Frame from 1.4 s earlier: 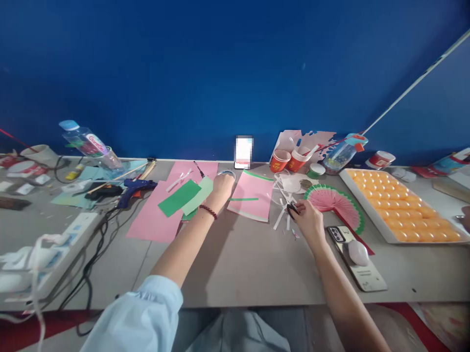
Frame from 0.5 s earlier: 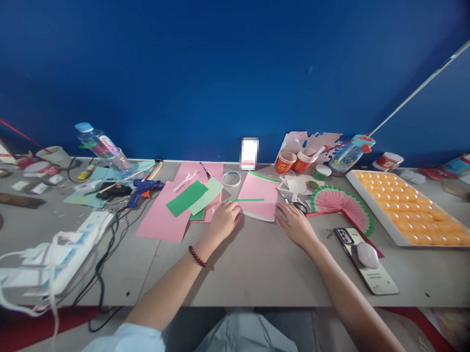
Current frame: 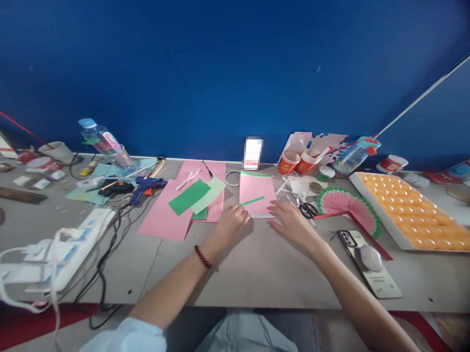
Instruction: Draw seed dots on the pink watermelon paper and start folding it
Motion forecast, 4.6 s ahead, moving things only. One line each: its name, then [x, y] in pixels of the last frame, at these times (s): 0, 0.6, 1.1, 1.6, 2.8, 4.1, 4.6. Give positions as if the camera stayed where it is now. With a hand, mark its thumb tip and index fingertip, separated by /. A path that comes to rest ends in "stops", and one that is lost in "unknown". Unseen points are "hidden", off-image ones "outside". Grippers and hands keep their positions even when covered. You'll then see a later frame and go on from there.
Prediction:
thin green paper strip: [252, 200] [252, 200] [252, 200] [252, 200] [252, 200] [247, 198] [241, 202]
white tape backing strip: [260, 216] [255, 215] [257, 215] [254, 212] [262, 207] [285, 191] hidden
left hand: [246, 215]/[244, 220] [241, 216]/[238, 217] [245, 213]/[244, 214] [249, 213]/[248, 215] [249, 214]/[246, 217] [238, 215]/[237, 220] [223, 198]/[225, 204]
right hand: [271, 219]/[267, 211] [263, 217]/[258, 217] [260, 216]/[254, 215] [251, 213]/[246, 215] [265, 203]/[265, 204] [283, 199]/[279, 192] [247, 201]/[242, 198]

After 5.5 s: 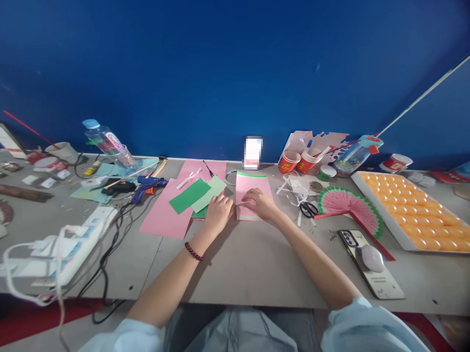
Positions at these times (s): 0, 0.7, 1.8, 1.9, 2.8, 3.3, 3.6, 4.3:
thin green paper strip: [242, 203] [249, 199] [253, 216] stops
left hand: [229, 206]/[232, 210] [239, 203]/[236, 198] [232, 213]/[240, 218] [235, 215]/[241, 220] [232, 220]/[242, 220] stops
right hand: [244, 203]/[242, 202] [249, 199]/[243, 201] [254, 214]/[257, 217] [253, 215]/[257, 218] stops

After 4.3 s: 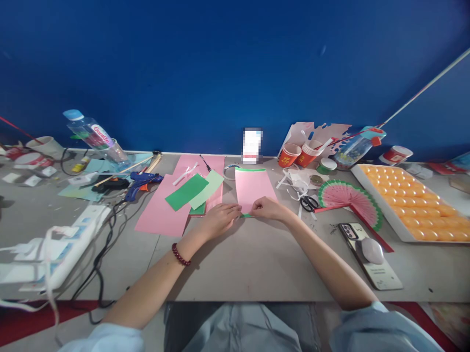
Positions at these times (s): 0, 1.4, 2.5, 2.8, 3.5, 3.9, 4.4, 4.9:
left hand: [231, 217]/[243, 214] [234, 219]/[243, 218] [236, 223]/[246, 220] [236, 224]/[248, 220] [238, 225]/[248, 220] stops
right hand: [251, 214]/[254, 216] [252, 214]/[254, 217] [252, 216]/[255, 217] [252, 216]/[255, 217] [252, 215]/[255, 217] [252, 215]/[256, 216] [254, 214]/[259, 213] [262, 213]/[264, 213]

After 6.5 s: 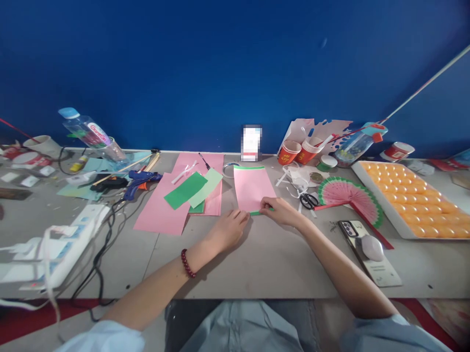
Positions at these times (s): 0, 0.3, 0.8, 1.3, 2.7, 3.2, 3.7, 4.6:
left hand: [240, 227]/[248, 217] [241, 228]/[251, 215] [245, 230]/[253, 217] [244, 230]/[252, 217] [259, 231]/[263, 216] [260, 232]/[264, 213] [260, 232]/[265, 217] [267, 231]/[266, 213]
right hand: [261, 210]/[263, 212] [261, 211]/[262, 212] [265, 210]/[265, 211] [267, 210]/[268, 210] [270, 210]/[271, 210] [270, 210]/[273, 211] [271, 209]/[274, 210] [275, 209]/[276, 210]

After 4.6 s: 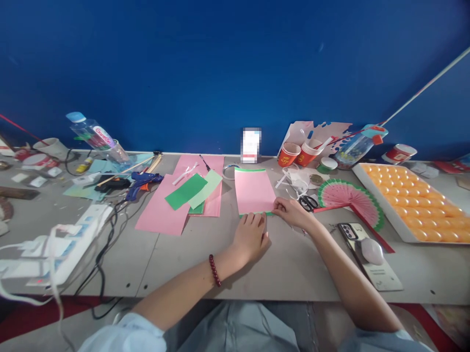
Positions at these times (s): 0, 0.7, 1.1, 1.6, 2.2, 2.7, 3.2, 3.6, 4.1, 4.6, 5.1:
pink paper sheet with green edging: [255, 191] [255, 191] [255, 191] [255, 191] [255, 191] [258, 191] [254, 189] [255, 203] [257, 207] [256, 197] [252, 190]
left hand: [266, 232]/[265, 215] [265, 233]/[266, 215] [266, 233]/[267, 215] [265, 234]/[266, 216] [260, 235]/[261, 222] [251, 219]/[254, 218] [245, 205]/[247, 210] [240, 195]/[239, 200] [239, 195]/[236, 203] [247, 208]/[252, 211] [260, 230]/[260, 212]
right hand: [274, 211]/[276, 211] [281, 211]/[284, 212] [274, 208]/[284, 210] [278, 211]/[283, 210] [269, 211]/[283, 211] [279, 210]/[282, 210] [273, 207]/[277, 206] [276, 203]/[275, 205] [275, 203]/[274, 205] [291, 198]/[283, 197] [280, 202]/[272, 194]

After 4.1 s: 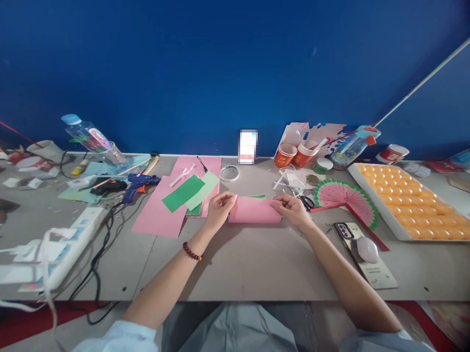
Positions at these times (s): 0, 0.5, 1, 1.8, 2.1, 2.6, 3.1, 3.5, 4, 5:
pink paper sheet with green edging: [254, 208] [252, 198] [249, 191] [249, 192] [248, 192] [249, 193] [250, 194] [264, 199] [262, 199] [260, 197]
thin green paper strip: [259, 209] [263, 209] [264, 212] [264, 212] [262, 213] [262, 214] [264, 215] [268, 224] [265, 219] [259, 221]
black pen: [203, 165] [203, 165] [203, 165] [203, 165] [203, 165] [203, 165] [203, 165] [203, 165] [203, 165] [206, 145]
left hand: [236, 196]/[233, 205] [244, 209]/[249, 212] [257, 230]/[257, 213] [248, 227]/[254, 223] [248, 228]/[247, 232] [246, 225]/[242, 233] [245, 218]/[248, 215] [251, 223]/[257, 216] [250, 223]/[257, 211] unknown
right hand: [271, 203]/[271, 205] [287, 199]/[279, 198] [276, 203]/[269, 194] [270, 206]/[278, 186] [277, 202]/[284, 186] [280, 201]/[279, 191] [309, 191]/[302, 188] [293, 192]/[290, 186] [241, 181]/[234, 179] [210, 160]/[210, 159]

